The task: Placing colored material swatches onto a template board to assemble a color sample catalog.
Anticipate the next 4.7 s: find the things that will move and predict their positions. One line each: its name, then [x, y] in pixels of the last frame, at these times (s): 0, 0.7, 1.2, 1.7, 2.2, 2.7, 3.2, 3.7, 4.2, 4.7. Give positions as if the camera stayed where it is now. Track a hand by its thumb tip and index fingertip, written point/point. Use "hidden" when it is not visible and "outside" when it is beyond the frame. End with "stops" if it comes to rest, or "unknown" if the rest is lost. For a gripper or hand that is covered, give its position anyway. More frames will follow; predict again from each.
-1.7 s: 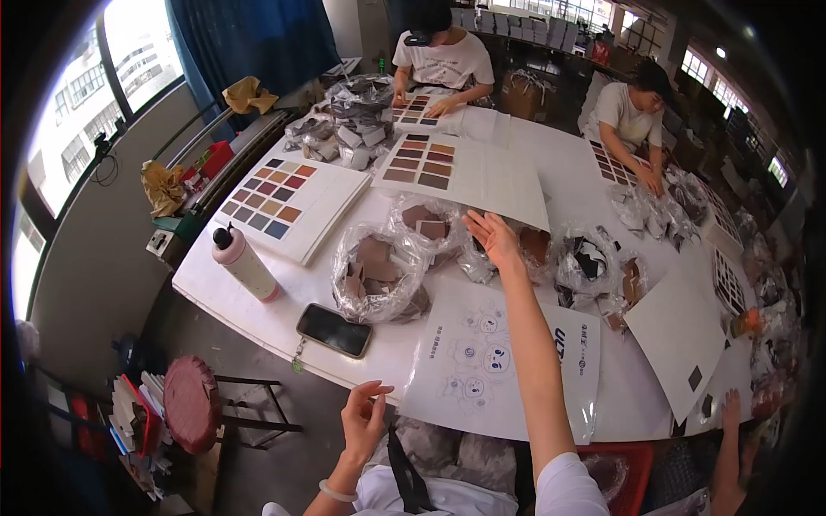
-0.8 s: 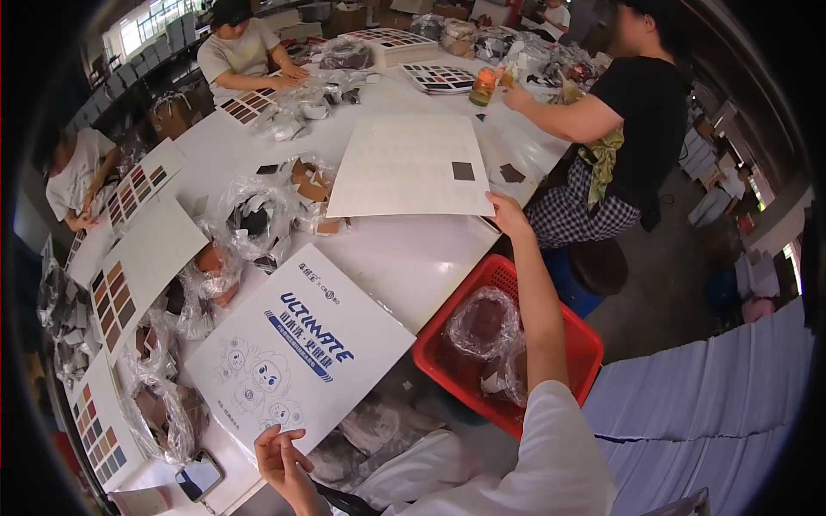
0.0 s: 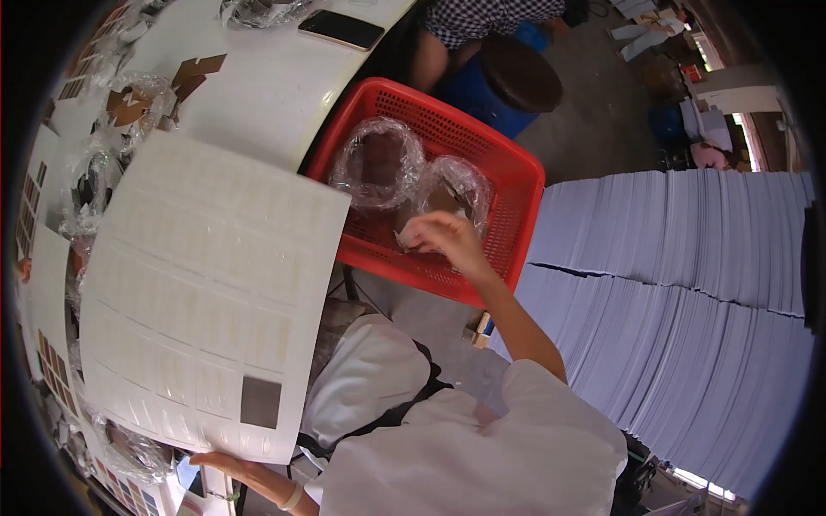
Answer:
brown swatch: hidden hidden hidden hidden hidden [349, 259] [266, 376] [223, 343] [243, 364] [243, 362]
maroon swatch: hidden hidden hidden hidden hidden [312, 232] [214, 409] [272, 461] [261, 457] [261, 430]
right hand: [423, 233]/[414, 226] [456, 183]/[458, 178] [371, 156]/[377, 147] [392, 150]/[397, 144] [387, 143]/[387, 142] [331, 229]/[336, 234] [259, 359]/[245, 347] [226, 334]/[226, 327] [241, 353]/[247, 350] [242, 353]/[247, 348]

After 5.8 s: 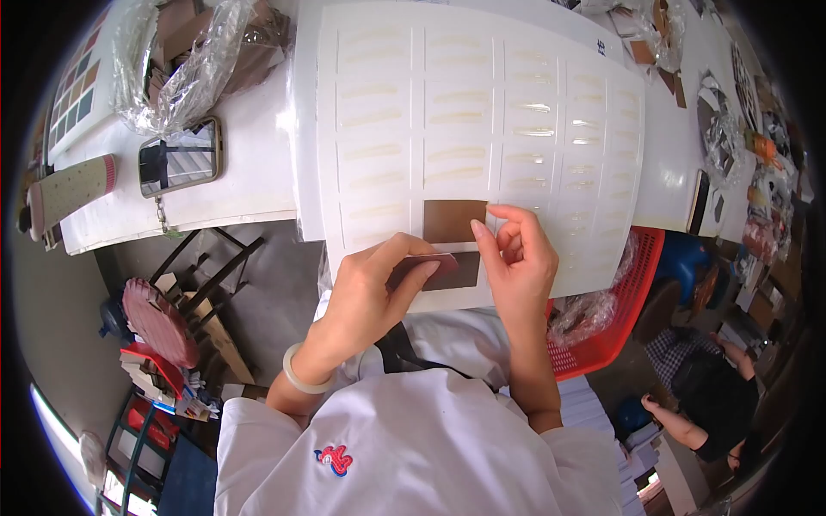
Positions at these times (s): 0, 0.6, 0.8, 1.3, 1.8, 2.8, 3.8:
maroon swatch: [426, 267] [459, 171] [461, 165] [454, 165] stops
mustard tan swatch: hidden hidden hidden hidden hidden [646, 17] [530, 127]
black swatch: hidden hidden hidden hidden hidden outside [362, 31]
left hand: [429, 270]/[429, 250] [383, 228]/[370, 187] [386, 225]/[379, 185] [443, 239]/[442, 174] [441, 232]/[439, 172] outside outside/[362, 5]
right hand: [478, 228]/[494, 213] [485, 176]/[487, 177] [486, 172]/[488, 173] [482, 176]/[496, 163] [477, 176]/[497, 156] [641, 27]/[658, 26] [552, 130]/[550, 131]

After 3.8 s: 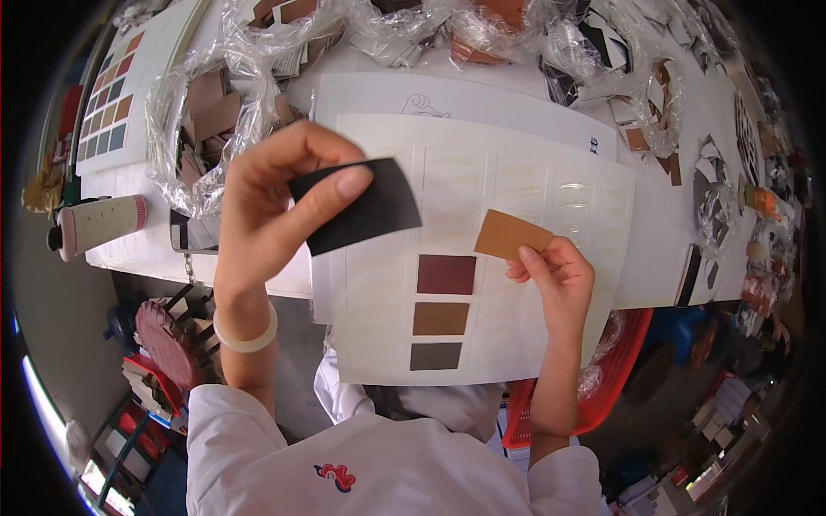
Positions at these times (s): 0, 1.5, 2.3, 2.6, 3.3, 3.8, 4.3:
mustard tan swatch: [512, 237] [452, 230] [446, 236] stops
black swatch: [357, 205] [422, 266] [377, 271] [352, 274] [390, 182] [385, 175] [378, 171]
left hand: [366, 177]/[358, 173] [409, 266]/[402, 260] [373, 266]/[362, 266] [351, 262]/[344, 264] [323, 225]/[314, 199] [332, 225]/[327, 195] [363, 226]/[359, 189]
right hand: [529, 244]/[529, 244] [476, 237]/[492, 220] [477, 268]/[464, 229] [457, 269]/[434, 232] [421, 182]/[426, 184] [417, 172]/[419, 174] [412, 179]/[426, 160]

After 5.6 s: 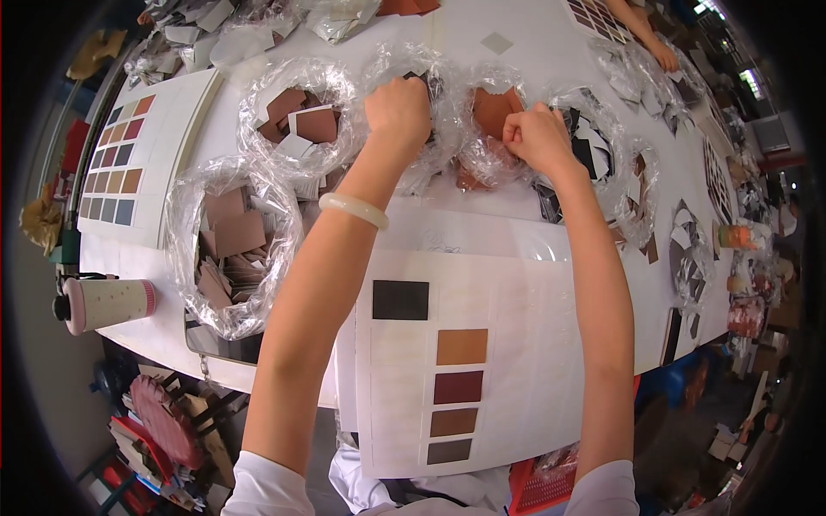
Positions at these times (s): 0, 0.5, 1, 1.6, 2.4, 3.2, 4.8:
orange swatch: hidden hidden [528, 111] [424, 350] [402, 344] stops
dark purple-brown swatch: hidden hidden [389, 88] [344, 415] [383, 384] [385, 377] [404, 386]
left hand: [410, 103]/[413, 92] [405, 90]/[389, 82] [388, 101]/[376, 93] [320, 406]/[325, 410] [369, 385]/[373, 373] [375, 378]/[365, 382] [385, 422]/[389, 402]
right hand: [519, 146]/[514, 140] [511, 139]/[512, 138] [521, 111]/[525, 105] [443, 339]/[446, 333] [419, 334]/[423, 334] [424, 341]/[435, 317] [424, 385]/[437, 367]

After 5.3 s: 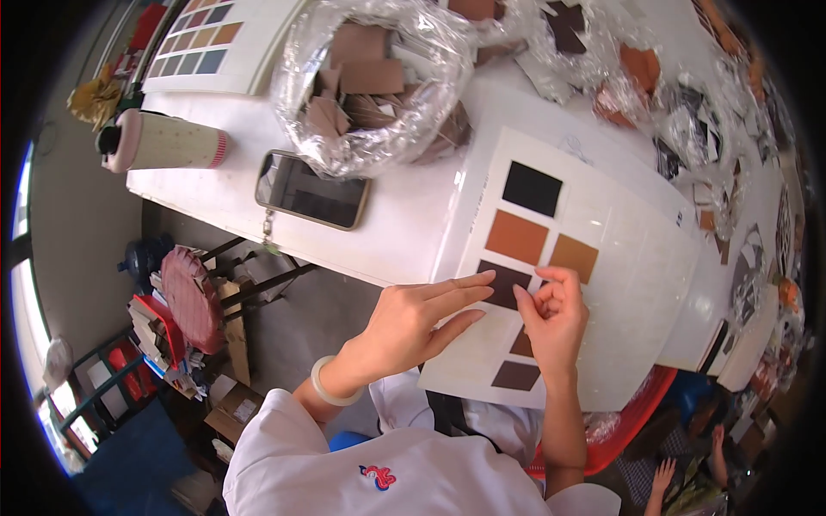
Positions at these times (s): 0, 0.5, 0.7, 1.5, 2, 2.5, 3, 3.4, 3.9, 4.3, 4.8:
reddish brown swatch: hidden [467, 5] [465, 13] [534, 306] [481, 326] stops
taupe swatch: [370, 76] [377, 77] [376, 71] [381, 295] [404, 371] [445, 373] [459, 370] [461, 370] [465, 388] stops
left hand: [469, 308]/[484, 287] [376, 81]/[363, 62] [373, 74]/[358, 65] [375, 291]/[370, 282] [405, 362]/[404, 360] [443, 361]/[445, 352] [452, 361]/[447, 354] [452, 357]/[445, 356] [456, 386]/[430, 382] [423, 379]/[410, 379] [448, 394]/[455, 369]
right hand: [522, 290]/[540, 276] [496, 6]/outside [481, 13]/outside [548, 301]/[547, 288] [496, 320]/[500, 320] [493, 319]/[497, 320] [499, 325]/[521, 307] [498, 325]/[518, 308] [486, 367]/[492, 367] [485, 360]/[490, 361] [483, 360]/[495, 353]

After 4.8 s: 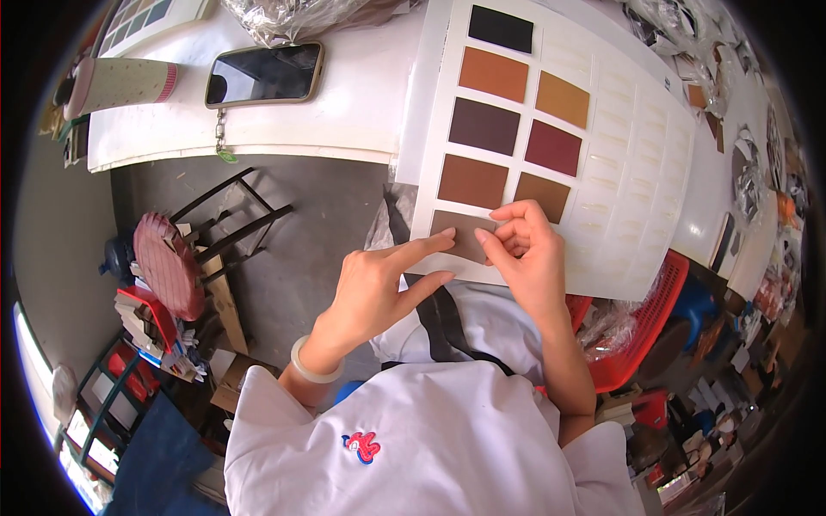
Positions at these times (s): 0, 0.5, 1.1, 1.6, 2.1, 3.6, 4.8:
brown swatch: [542, 195] [542, 195] [532, 187] outside hidden hidden hidden
maroon swatch: [552, 147] [552, 147] [538, 136] hidden hidden hidden hidden
taupe swatch: [462, 236] [474, 234] [469, 236] outside hidden hidden hidden
left hand: [446, 277]/[451, 241] [472, 282]/[482, 241] [410, 168]/[413, 140] [402, 116]/[402, 98] [424, 127]/[428, 113] [511, 19]/[530, 23] [531, 41]/[527, 67]
right hand: [482, 233]/[495, 223] [496, 245]/[514, 231] [583, 285]/[580, 269] [658, 130]/[657, 106] outside [542, 29]/[532, 12] [535, 33]/[519, 18]

